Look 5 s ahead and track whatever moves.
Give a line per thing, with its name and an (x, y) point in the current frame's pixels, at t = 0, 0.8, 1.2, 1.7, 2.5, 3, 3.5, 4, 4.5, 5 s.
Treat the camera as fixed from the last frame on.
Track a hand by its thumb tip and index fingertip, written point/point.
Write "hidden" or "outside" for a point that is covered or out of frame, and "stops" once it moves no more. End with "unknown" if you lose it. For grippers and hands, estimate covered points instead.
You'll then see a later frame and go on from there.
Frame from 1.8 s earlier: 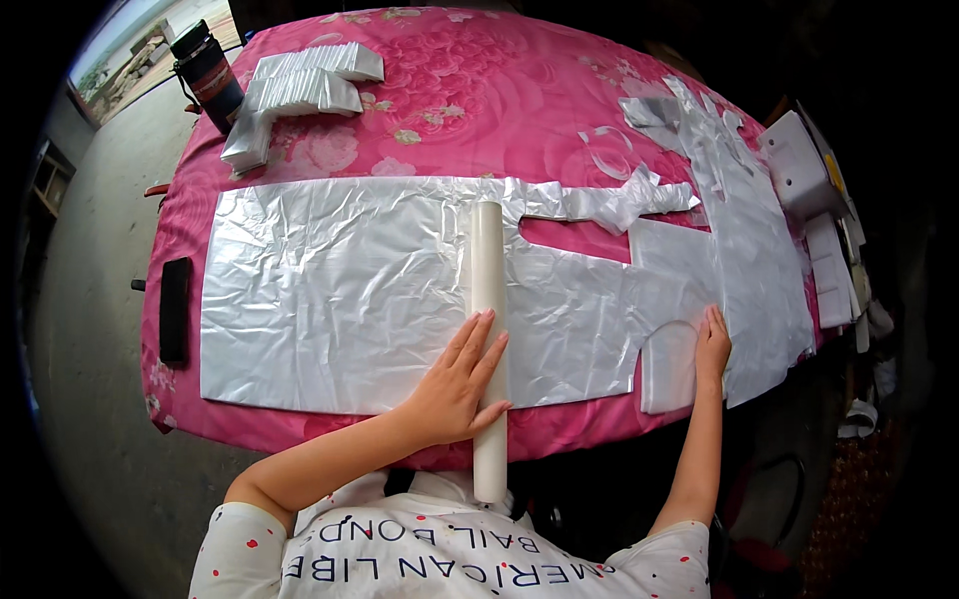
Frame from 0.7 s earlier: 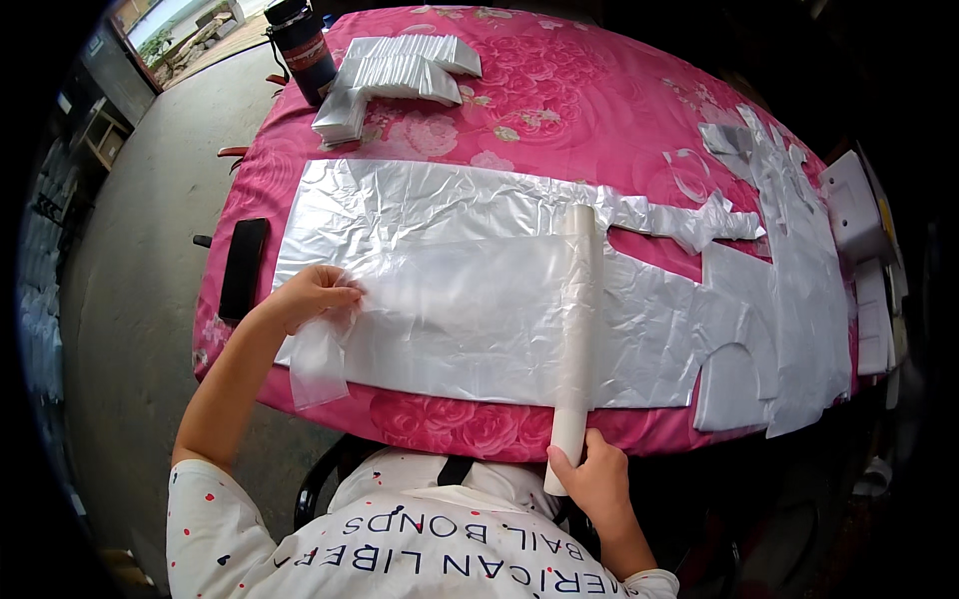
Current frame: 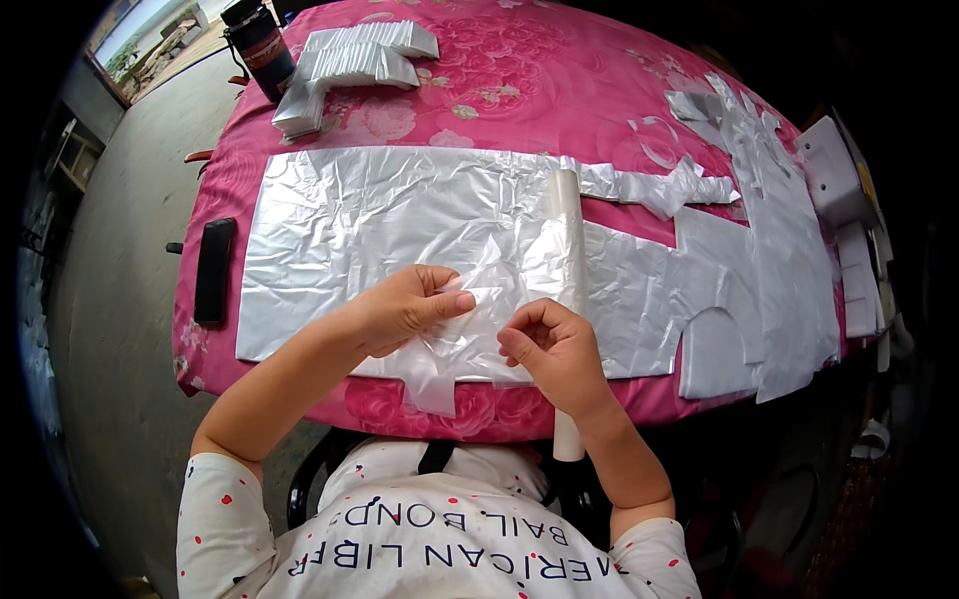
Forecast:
white plastic pipe: (569, 307) (569, 307) (569, 307) (569, 307) (565, 312) (564, 310) (564, 310) (564, 310) (559, 314) (529, 316)
translucent plastic bag: (472, 322) (522, 320) (487, 322) (527, 309) (523, 285) (513, 275) (520, 266) (510, 261) (503, 279) (460, 278)
left hand: (473, 298)/(458, 311) (427, 292)/(430, 307) (456, 326)/(455, 326) (321, 279)/(318, 285) (530, 308)/(536, 265) (532, 312)/(536, 265) (533, 314)/(538, 267) (539, 313)/(545, 265) (523, 191)/(524, 184) (461, 166)/(461, 167)
right hand: (500, 335)/(504, 329) (560, 325)/(562, 329) (525, 329)/(522, 332) (779, 316)/(778, 318) (546, 414)/(569, 407) (590, 170)/(576, 172) (781, 183)/(774, 159) (297, 265)/(297, 235) (563, 287)/(568, 247) (500, 329)/(498, 265)

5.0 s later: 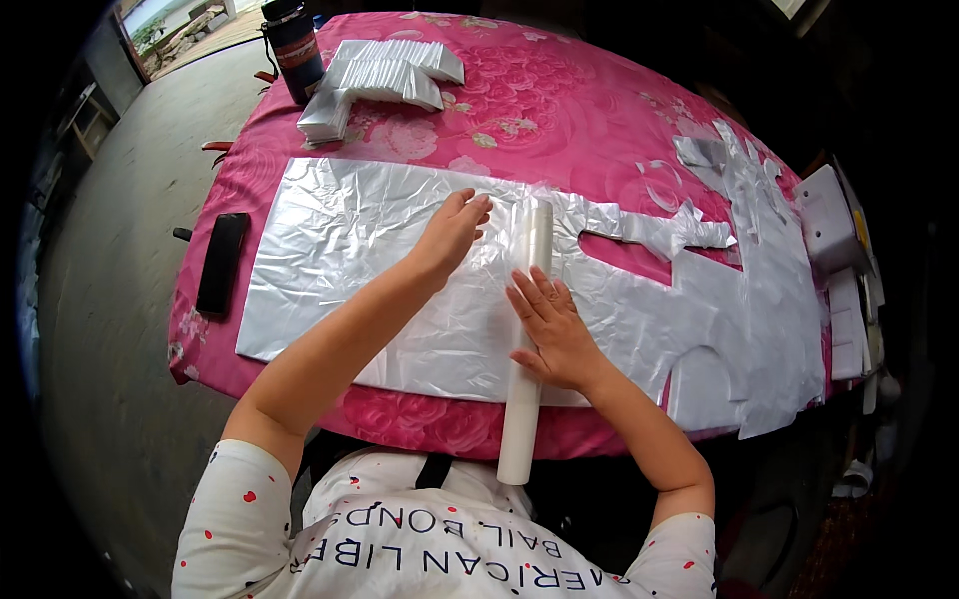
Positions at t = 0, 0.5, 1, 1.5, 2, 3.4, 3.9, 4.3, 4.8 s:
white plastic pipe: (529, 341) (349, 305) (290, 278) (338, 276) (419, 263) (403, 376) (434, 445) (458, 343) (461, 347)
translucent plastic bag: (465, 299) (354, 281) (305, 253) (364, 232) (444, 215) (459, 317) (507, 309) (472, 292) (470, 298)
left hand: (478, 193)/(476, 193) (248, 343)/(259, 321) (300, 406)/(248, 356) (285, 425)/(349, 390) (373, 379)/(391, 365) (325, 479)/(351, 480) (323, 452)/(334, 424) (433, 418)/(461, 373) (448, 458)/(469, 391)
right hand: (501, 351)/(503, 291) (373, 321)/(361, 281) (269, 275)/(272, 224) (322, 226)/(326, 204) (376, 254)/(397, 227) (534, 231)/(535, 240) (573, 209)/(570, 213) (502, 211)/(503, 209) (479, 363)/(463, 322)

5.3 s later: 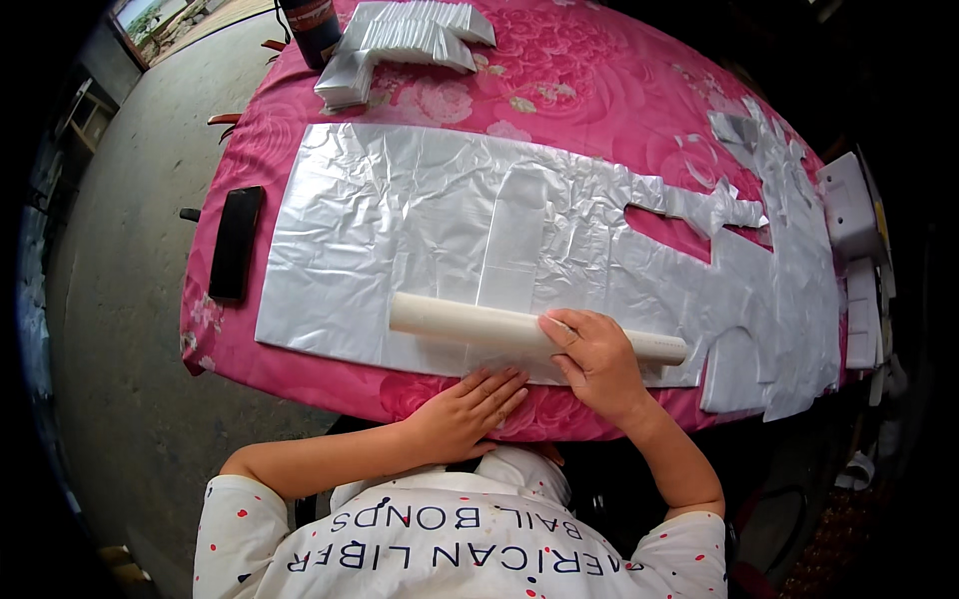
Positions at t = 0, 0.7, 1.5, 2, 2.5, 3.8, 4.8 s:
white plastic pipe: (536, 331) (535, 197) stops
translucent plastic bag: (511, 277) (496, 313) (496, 324) (508, 279) (508, 269) (495, 272) (502, 274)
left hand: (495, 444)/(520, 387) (466, 438)/(490, 414) (464, 388)/(492, 328) (497, 348)/(496, 284) (485, 326)/(500, 281) (475, 287)/(436, 227) (529, 324)/(494, 236)
right hand: (563, 355)/(547, 318) (532, 313)/(504, 288) (520, 355)/(501, 336) (522, 298)/(521, 313) (529, 318)/(512, 273) (517, 275)/(525, 296) (541, 310)/(556, 300)

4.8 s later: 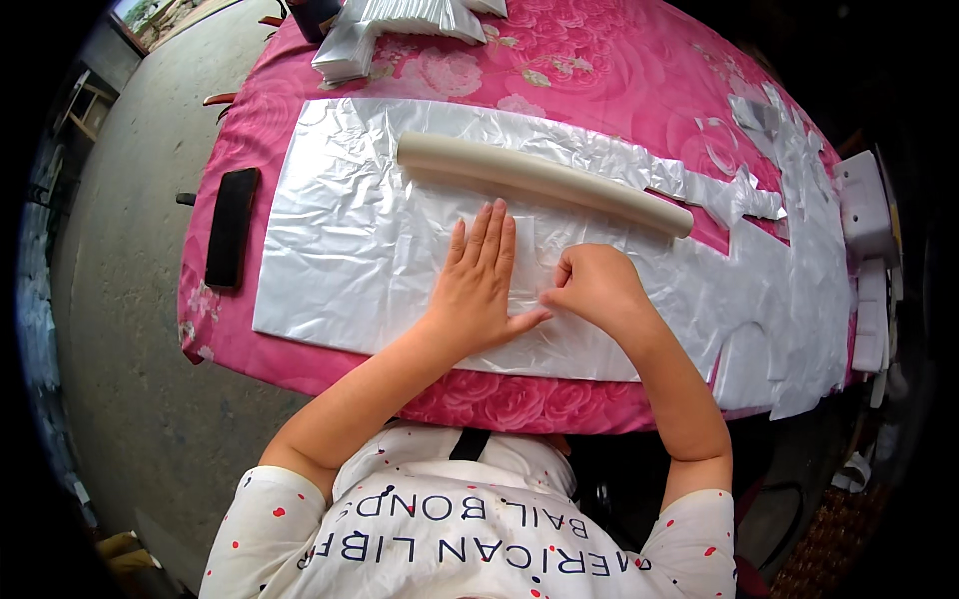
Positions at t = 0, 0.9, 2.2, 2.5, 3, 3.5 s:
white plastic pipe: (548, 177) (548, 177) (545, 181) (574, 220) (606, 282) (616, 295)
translucent plastic bag: (512, 258) hidden (509, 87) stops
left hand: (540, 312)/(506, 219) (371, 441)/(373, 429) (403, 431)/(406, 395) (475, 403)/(496, 355) (608, 371)/(631, 305) (619, 386)/(641, 323)
right hand: (553, 297)/(569, 287) (360, 436)/(333, 405) (559, 181)/(568, 156) (635, 300)/(650, 261) (729, 319)/(738, 294) (750, 331)/(758, 334)

